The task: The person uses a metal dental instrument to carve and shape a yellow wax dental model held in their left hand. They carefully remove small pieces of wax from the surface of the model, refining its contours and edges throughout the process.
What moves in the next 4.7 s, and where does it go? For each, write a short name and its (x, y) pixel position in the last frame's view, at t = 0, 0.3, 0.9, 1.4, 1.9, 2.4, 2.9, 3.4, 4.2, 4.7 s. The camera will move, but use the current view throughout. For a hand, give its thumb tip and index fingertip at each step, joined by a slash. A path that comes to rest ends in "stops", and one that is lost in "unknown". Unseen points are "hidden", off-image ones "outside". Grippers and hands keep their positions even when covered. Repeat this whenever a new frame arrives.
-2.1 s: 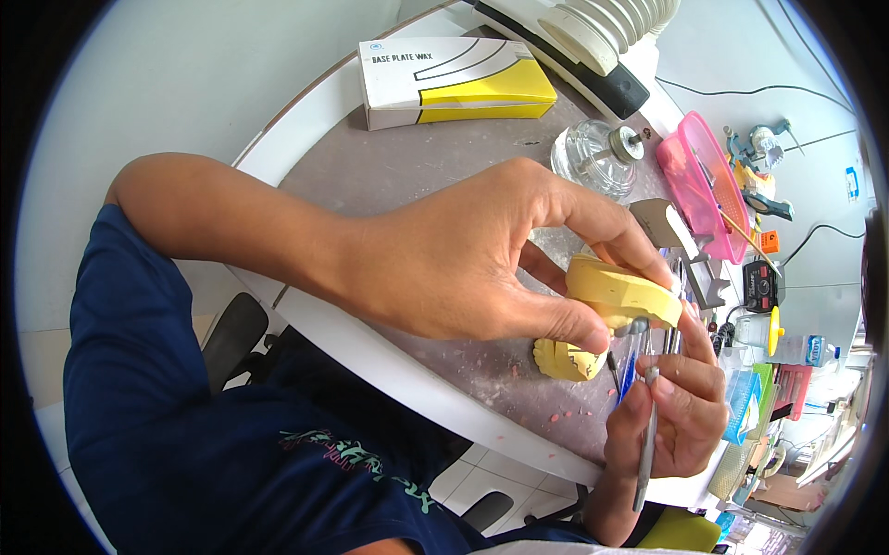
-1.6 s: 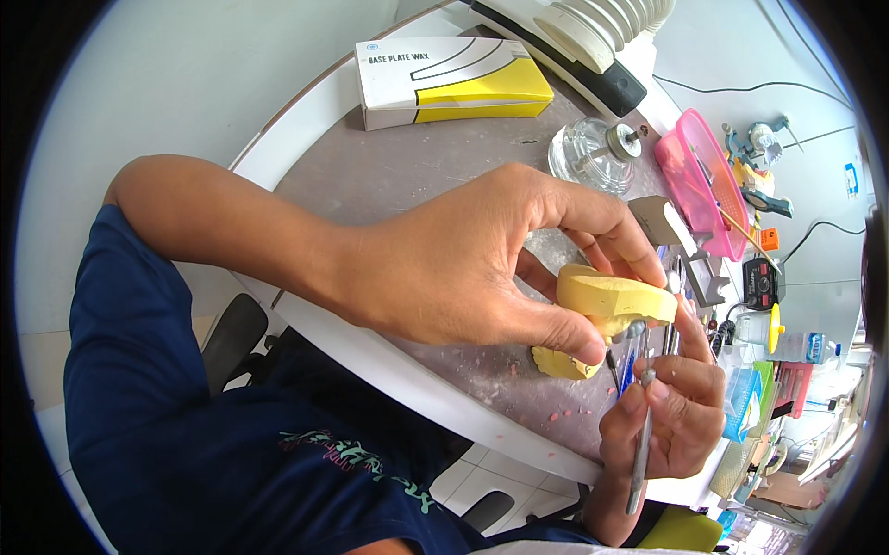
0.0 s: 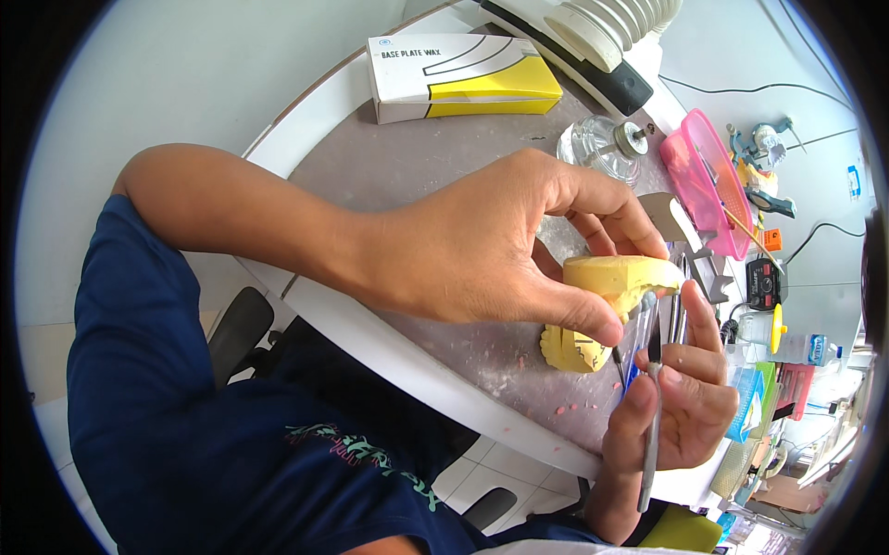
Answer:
metal dental carving tool: (653, 404) (644, 403) (643, 399) (646, 407) (635, 406) (636, 402) (689, 397) (686, 398) (652, 398) (650, 395)
left hand: (620, 338)/(649, 270) (617, 338)/(652, 269) (618, 338)/(650, 273) (608, 346)/(644, 270) (606, 349)/(645, 268) (608, 347)/(643, 266) (618, 332)/(646, 254) (631, 323)/(647, 260) (635, 337)/(649, 268) (630, 338)/(648, 264)
right hand: (624, 374)/(666, 361) (620, 364)/(653, 360) (619, 358)/(651, 357) (617, 368)/(661, 368) (604, 362)/(647, 364) (609, 355)/(645, 358) (696, 367)/(703, 329) (709, 378)/(717, 330) (629, 366)/(660, 361) (632, 363)/(655, 359)

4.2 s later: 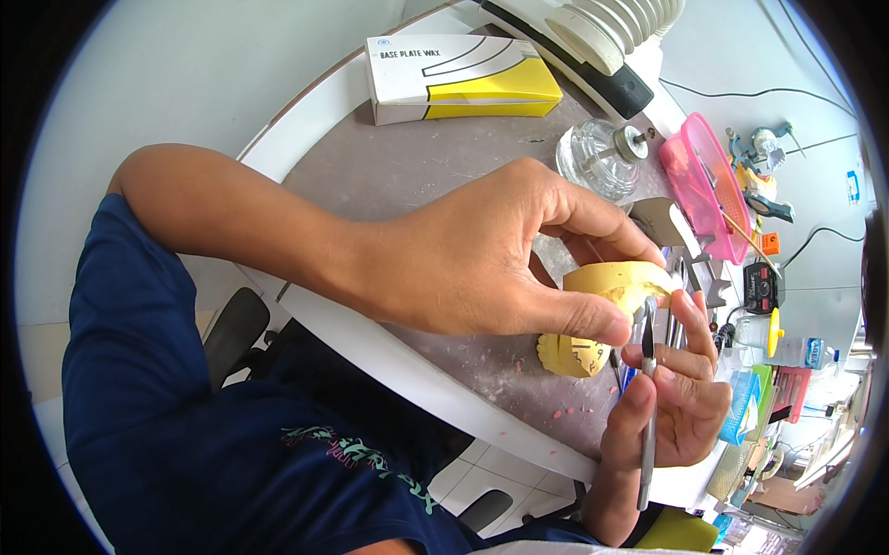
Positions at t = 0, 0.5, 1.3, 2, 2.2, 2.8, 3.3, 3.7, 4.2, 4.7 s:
metal dental carving tool: (649, 404) (647, 401) (646, 402) (648, 402) (648, 401) (642, 408) (639, 405) (659, 403) (700, 387) (650, 410)
left hand: (632, 344)/(648, 274) (628, 345)/(646, 270) (621, 344)/(649, 266) (627, 338)/(647, 274) (628, 337)/(648, 272) (627, 339)/(649, 278) (627, 338)/(647, 275) (625, 337)/(645, 272) (619, 323)/(647, 262) (629, 340)/(640, 289)
right hand: (626, 372)/(657, 367) (628, 369)/(652, 365) (628, 379)/(655, 372) (631, 378)/(657, 375) (629, 375)/(656, 370) (622, 371)/(658, 370) (619, 364)/(653, 368) (647, 370)/(675, 361) (740, 438)/(720, 336) (618, 378)/(663, 378)

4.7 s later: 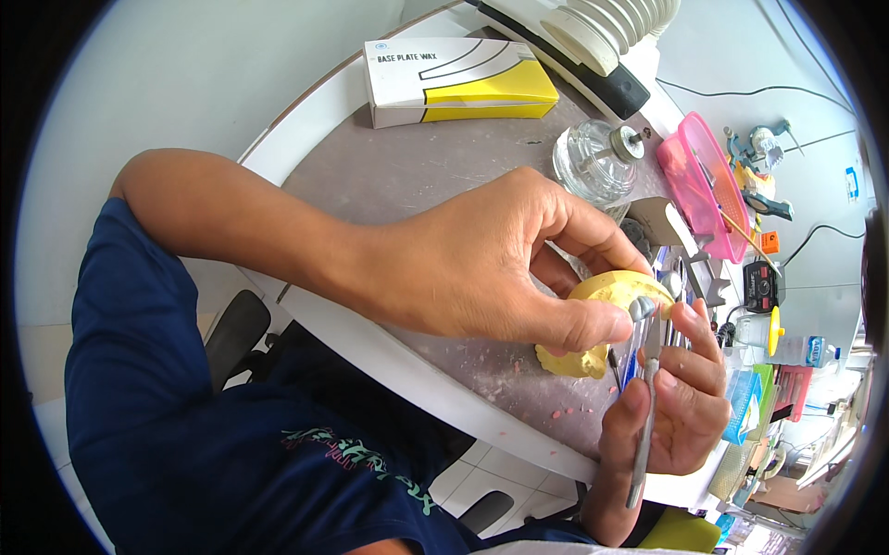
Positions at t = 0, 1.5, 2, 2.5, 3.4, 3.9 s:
yellow arch-shaped dental model: (621, 289) (613, 276) (612, 274) (620, 276) (616, 275) (608, 258)
metal dental carving tool: (649, 408) (634, 400) (634, 400) (662, 404) (629, 402) (672, 370)
left hand: (626, 338)/(637, 287) (627, 332)/(634, 273) (620, 332)/(638, 265) (620, 338)/(637, 263) (621, 347)/(639, 262) (620, 313)/(624, 246)
right hand: (616, 377)/(661, 376) (602, 362)/(644, 360) (600, 367)/(642, 366) (623, 378)/(675, 381) (604, 360)/(643, 365) (663, 337)/(683, 313)

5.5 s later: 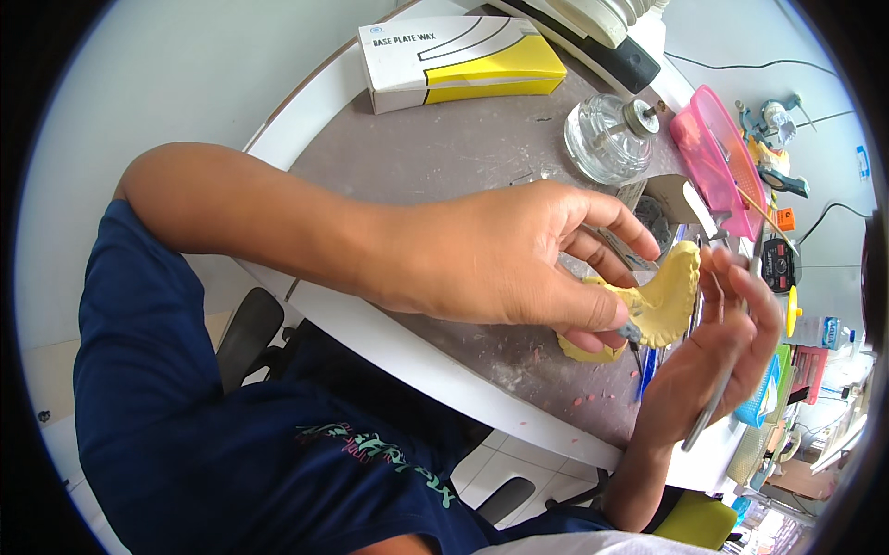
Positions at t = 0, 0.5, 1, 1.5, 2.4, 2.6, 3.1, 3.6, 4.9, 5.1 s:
yellow arch-shaped dental model: (665, 302) (640, 238) (666, 242) (668, 241) (672, 240) (671, 240) (672, 235) (673, 236) (672, 251) (674, 252)
metal dental carving tool: (735, 341) (695, 375) (673, 399) (665, 398) (667, 399) (666, 399) (662, 401) (660, 400) (654, 391) (653, 392)
left hand: (636, 309)/(637, 273) (634, 264)/(623, 237) (660, 325)/(653, 222) (659, 331)/(654, 213) (659, 331)/(659, 209) (655, 333)/(658, 207) (657, 327)/(656, 203) (659, 335)/(657, 199) (618, 335)/(690, 229) (618, 332)/(695, 233)
right hand: (749, 333)/(735, 270) (675, 347)/(717, 323) (661, 381)/(688, 362) (646, 365)/(673, 358) (652, 368)/(678, 353) (647, 365)/(676, 351) (651, 372)/(674, 362) (634, 360)/(674, 358) (617, 342)/(661, 342) (616, 341)/(661, 345)

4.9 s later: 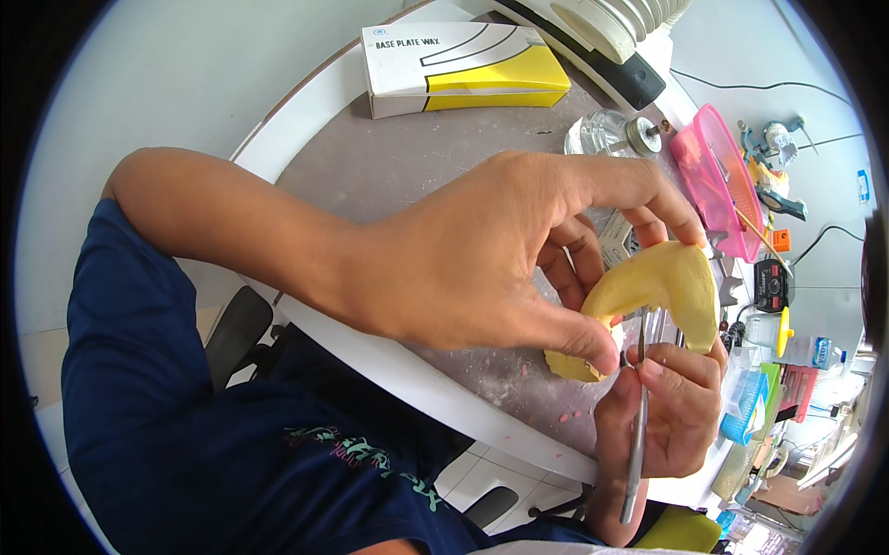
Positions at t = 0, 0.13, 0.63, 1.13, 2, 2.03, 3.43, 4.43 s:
yellow arch-shaped dental model: (667, 276) (668, 278) (670, 278) (660, 275) (667, 283) (666, 283) (661, 276) (650, 292)
metal dental carving tool: (640, 412) (640, 413) (640, 412) (639, 410) (657, 410) (657, 410) (673, 402) (634, 404)
left hand: (607, 357)/(686, 254) (607, 354)/(691, 260) (608, 349)/(691, 254) (604, 345)/(681, 249) (607, 346)/(691, 249) (607, 346)/(691, 249) (606, 346)/(678, 245) (589, 365)/(641, 261)
right hand: (606, 362)/(650, 365) (605, 361)/(649, 367) (603, 362)/(642, 361) (605, 355)/(639, 362) (632, 372)/(658, 368) (632, 372)/(658, 368) (660, 384)/(671, 356) (629, 325)/(646, 313)

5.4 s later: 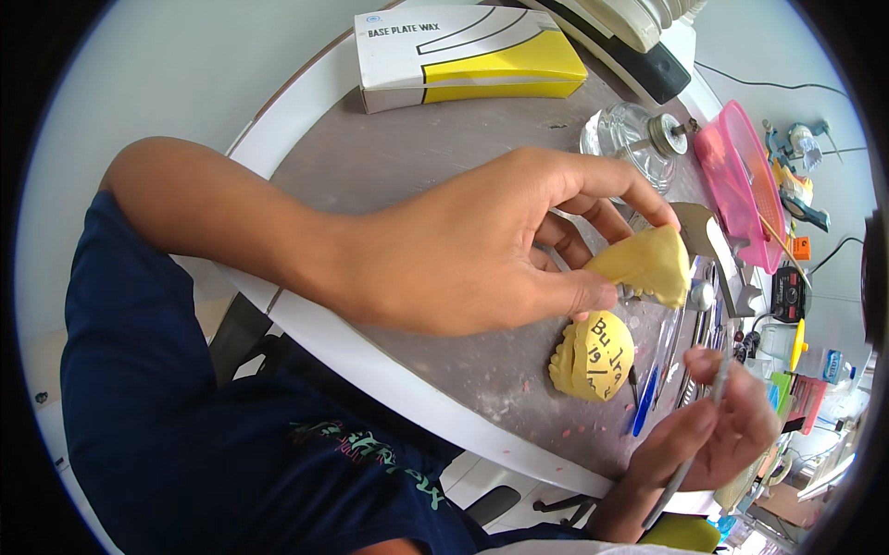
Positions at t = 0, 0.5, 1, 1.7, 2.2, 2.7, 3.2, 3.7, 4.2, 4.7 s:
yellow arch-shaped dental model: (649, 262) (666, 287) (667, 294) (667, 293) (659, 286) (657, 265) (667, 246) (671, 250) (685, 301) (690, 302)
metal dental carving tool: (706, 423) (658, 417) (651, 422) (645, 423) (659, 426) (721, 444) (691, 414) (709, 390) (663, 438) (661, 435)
left hand: (620, 313)/(668, 234) (625, 330)/(674, 264) (621, 335)/(680, 273) (625, 343)/(669, 268) (619, 361)/(654, 261) (623, 338)/(674, 231) (667, 313)/(677, 267) (671, 314)/(681, 268) (632, 372)/(684, 269) (637, 366)/(678, 279)
right hand: (713, 425)/(738, 364) (642, 378)/(669, 375) (629, 381)/(659, 381) (625, 379)/(652, 382) (652, 391)/(678, 384) (769, 512)/(805, 372) (728, 394)/(700, 375) (760, 375)/(716, 357) (640, 402)/(683, 393) (649, 403)/(678, 391)

